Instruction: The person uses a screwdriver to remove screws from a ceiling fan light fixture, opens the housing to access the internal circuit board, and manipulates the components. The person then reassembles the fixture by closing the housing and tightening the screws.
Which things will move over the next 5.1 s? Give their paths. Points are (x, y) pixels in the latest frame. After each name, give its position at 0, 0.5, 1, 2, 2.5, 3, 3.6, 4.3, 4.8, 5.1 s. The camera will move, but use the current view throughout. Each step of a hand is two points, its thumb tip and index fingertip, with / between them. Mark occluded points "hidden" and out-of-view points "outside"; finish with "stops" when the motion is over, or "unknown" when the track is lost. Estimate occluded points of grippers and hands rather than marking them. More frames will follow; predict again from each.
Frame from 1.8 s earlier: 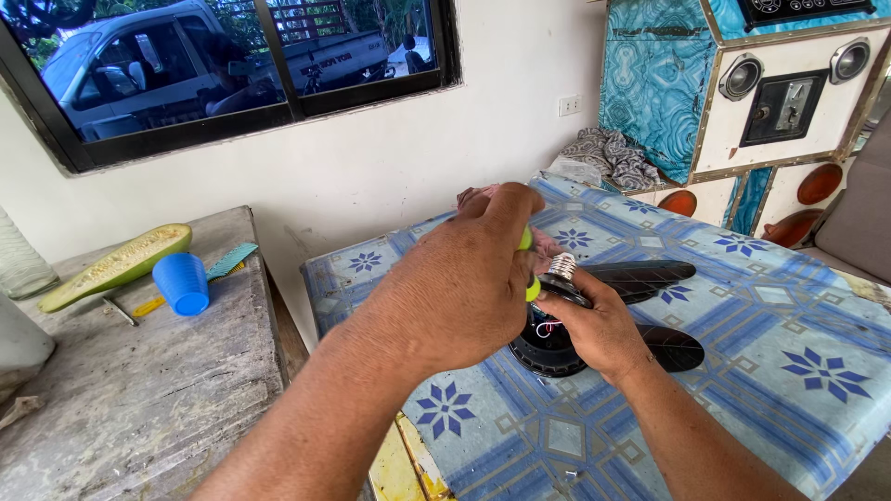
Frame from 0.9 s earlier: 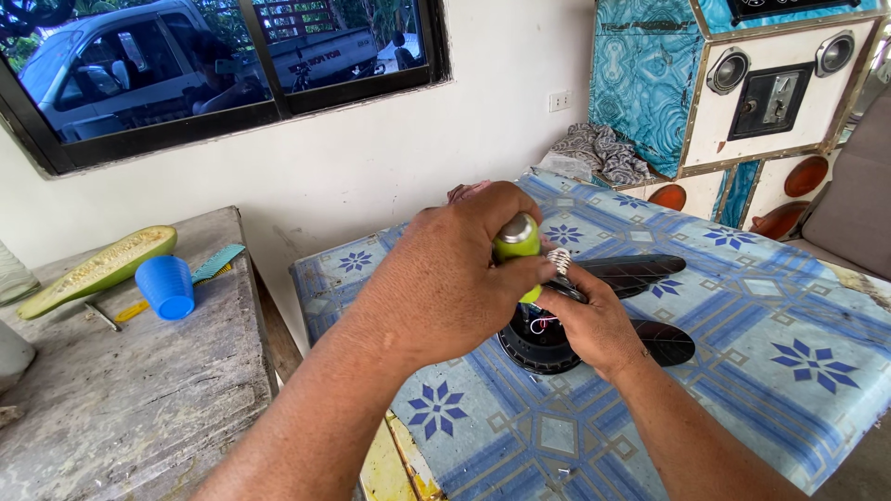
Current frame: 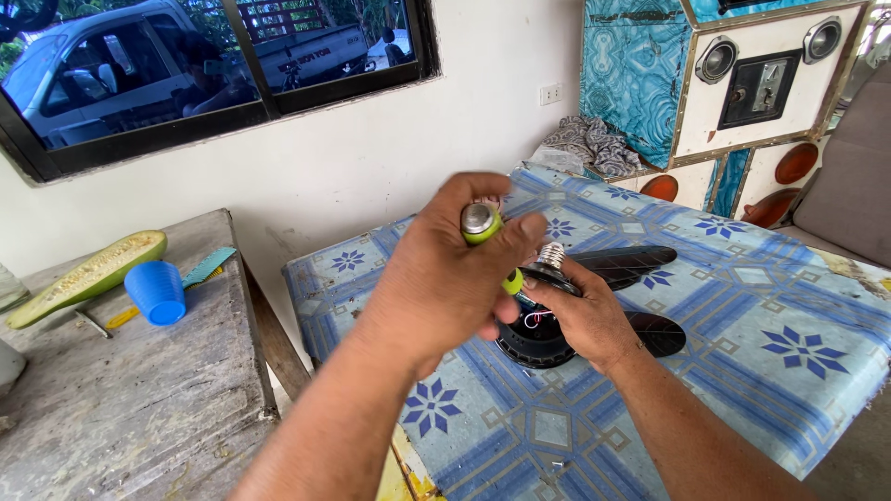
green and black screwdriver: (501, 262) (494, 259) (502, 252) (498, 262) (500, 264) (512, 274) (507, 258) (519, 245) (488, 263) (415, 286)
left hand: (535, 234)/(506, 206) (537, 246)/(465, 246) (550, 232)/(477, 236) (527, 192)/(505, 239) (526, 213)/(471, 232) (531, 230)/(500, 177) (532, 227)/(490, 184) (557, 234)/(551, 205) (516, 206)/(453, 213) (388, 226)/(356, 244)

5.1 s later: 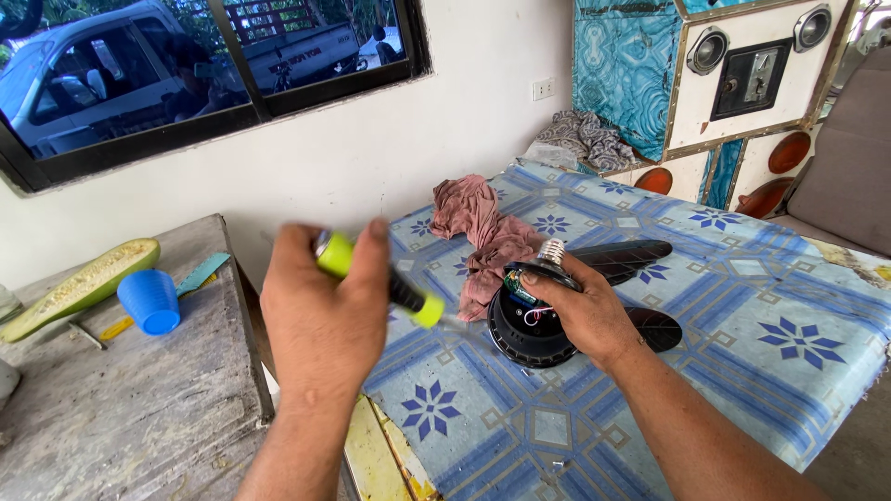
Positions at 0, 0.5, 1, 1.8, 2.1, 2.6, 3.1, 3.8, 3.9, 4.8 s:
green and black screwdriver: (404, 292) (474, 393) (490, 381) (490, 381) (490, 381) (490, 381) (490, 381) (490, 381) (490, 381) (462, 376)
left hand: (374, 231)/(343, 251) (439, 346)/(421, 363) (511, 319)/(510, 308) (519, 324)/(509, 305) (519, 320)/(507, 306) (503, 385)/(507, 379) (517, 441)/(519, 443) (418, 375)/(418, 364) (452, 366)/(459, 342) (460, 395)/(457, 371)

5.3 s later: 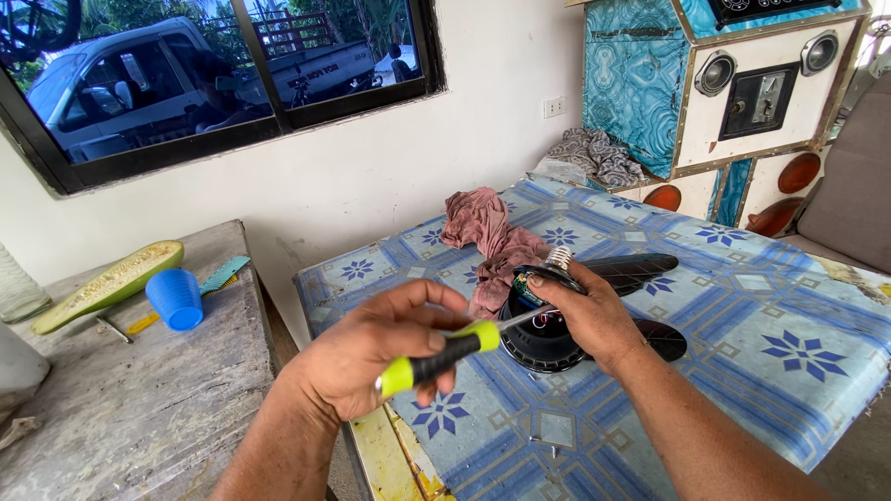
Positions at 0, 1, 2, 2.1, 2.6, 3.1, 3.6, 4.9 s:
green and black screwdriver: (459, 347) (495, 293) (505, 278) (502, 270) (497, 259) (519, 262) (537, 251) (548, 261)
black fan light fixture: (543, 323) (555, 338) (563, 342) (560, 342) (555, 345) (575, 349) (545, 350) (559, 362)
left hand: (446, 338)/(465, 309) (533, 313)/(518, 268) (529, 308)/(518, 260) (531, 296)/(513, 255) (535, 283)/(501, 252) (541, 287)/(516, 227) (574, 268)/(535, 217) (549, 286)/(554, 196)
right hand: (532, 282)/(530, 274) (540, 287)/(536, 264) (544, 277)/(536, 257) (543, 269)/(527, 259) (532, 282)/(525, 268) (534, 275)/(524, 277) (528, 281)/(526, 269) (538, 271)/(542, 259)

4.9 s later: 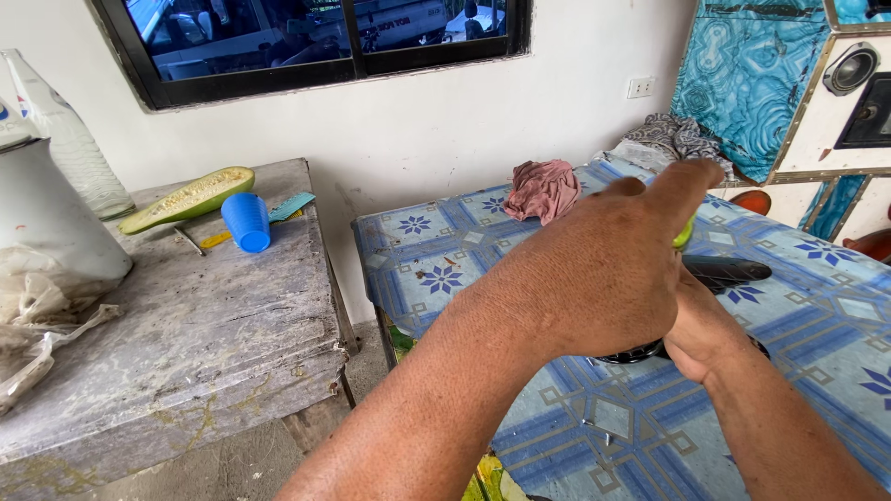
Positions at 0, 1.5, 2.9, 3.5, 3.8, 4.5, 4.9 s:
green and black screwdriver: (682, 234) (695, 225) (653, 198) (665, 203) (669, 195) (663, 213) (632, 186)
black fan light fixture: (633, 352) (630, 342) (621, 331) (628, 338) (628, 332) (621, 331) (618, 323)
left hand: (681, 261)/(708, 160) (778, 235)/(739, 202) (722, 228)/(640, 205) (721, 236)/(637, 208) (737, 209)/(694, 162) (720, 235)/(681, 183) (682, 189)/(647, 149)

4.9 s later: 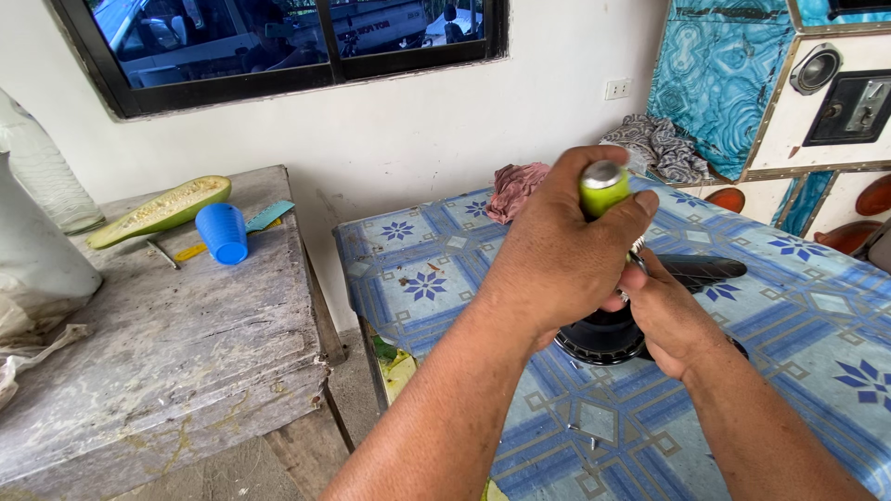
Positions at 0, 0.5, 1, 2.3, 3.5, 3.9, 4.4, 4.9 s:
green and black screwdriver: (608, 199) (613, 207) (626, 198) (636, 213) (657, 246) (639, 260) (573, 271) (565, 286)
black fan light fixture: (603, 331) (614, 347) (610, 339) (618, 343) (652, 356) (642, 282) (615, 317) (618, 321)
left hand: (657, 202)/(622, 162) (699, 199)/(616, 148) (685, 230)/(584, 220) (706, 234)/(610, 234) (694, 276)/(624, 230) (671, 286)/(609, 247) (608, 283)/(564, 262) (614, 295)/(564, 260)
right hand: (616, 252)/(608, 250) (602, 256)/(613, 253) (610, 264)/(623, 254) (617, 260)/(620, 259) (616, 268)/(592, 276) (616, 270)/(617, 257) (612, 255)/(611, 257) (607, 256)/(605, 255)

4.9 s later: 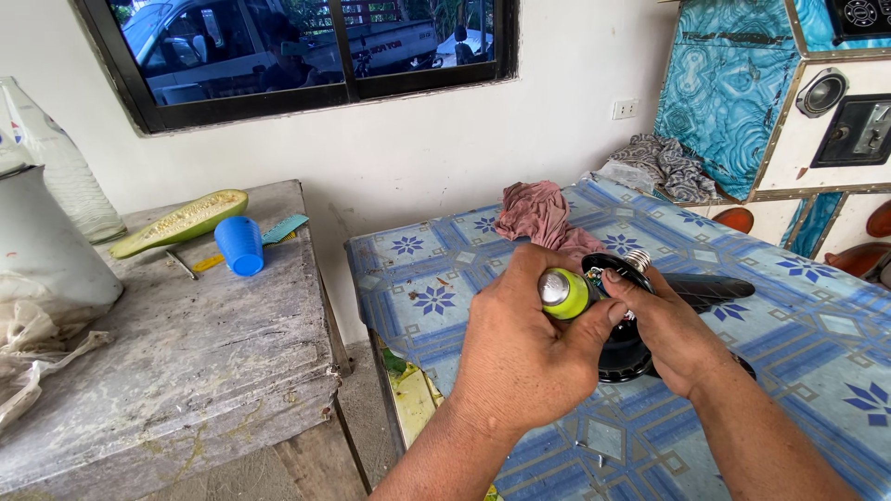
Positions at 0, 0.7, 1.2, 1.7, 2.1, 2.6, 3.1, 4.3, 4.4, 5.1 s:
green and black screwdriver: (568, 295) (545, 286) (486, 351) (534, 352) (595, 372) stops
black fan light fixture: (621, 334) (606, 329) (604, 345) (607, 337) (608, 325) (590, 308) (578, 285) (603, 295) (603, 297) (585, 303)
left hand: (616, 306)/(569, 272) (552, 284)/(520, 268) (474, 343)/(461, 345) (534, 372)/(524, 354) (540, 317)/(534, 335) (552, 288)/(596, 304) (577, 287)/(548, 292) (584, 314)/(561, 304) (578, 323)/(560, 312) (562, 299)/(532, 286)
right hand: (611, 270)/(609, 269) (622, 287)/(632, 279) (611, 361)/(608, 311) (615, 349)/(610, 303) (611, 343)/(610, 303) (581, 362)/(581, 299) (630, 328)/(628, 285) (669, 306)/(635, 300) (670, 307)/(635, 302) (662, 314)/(614, 313)

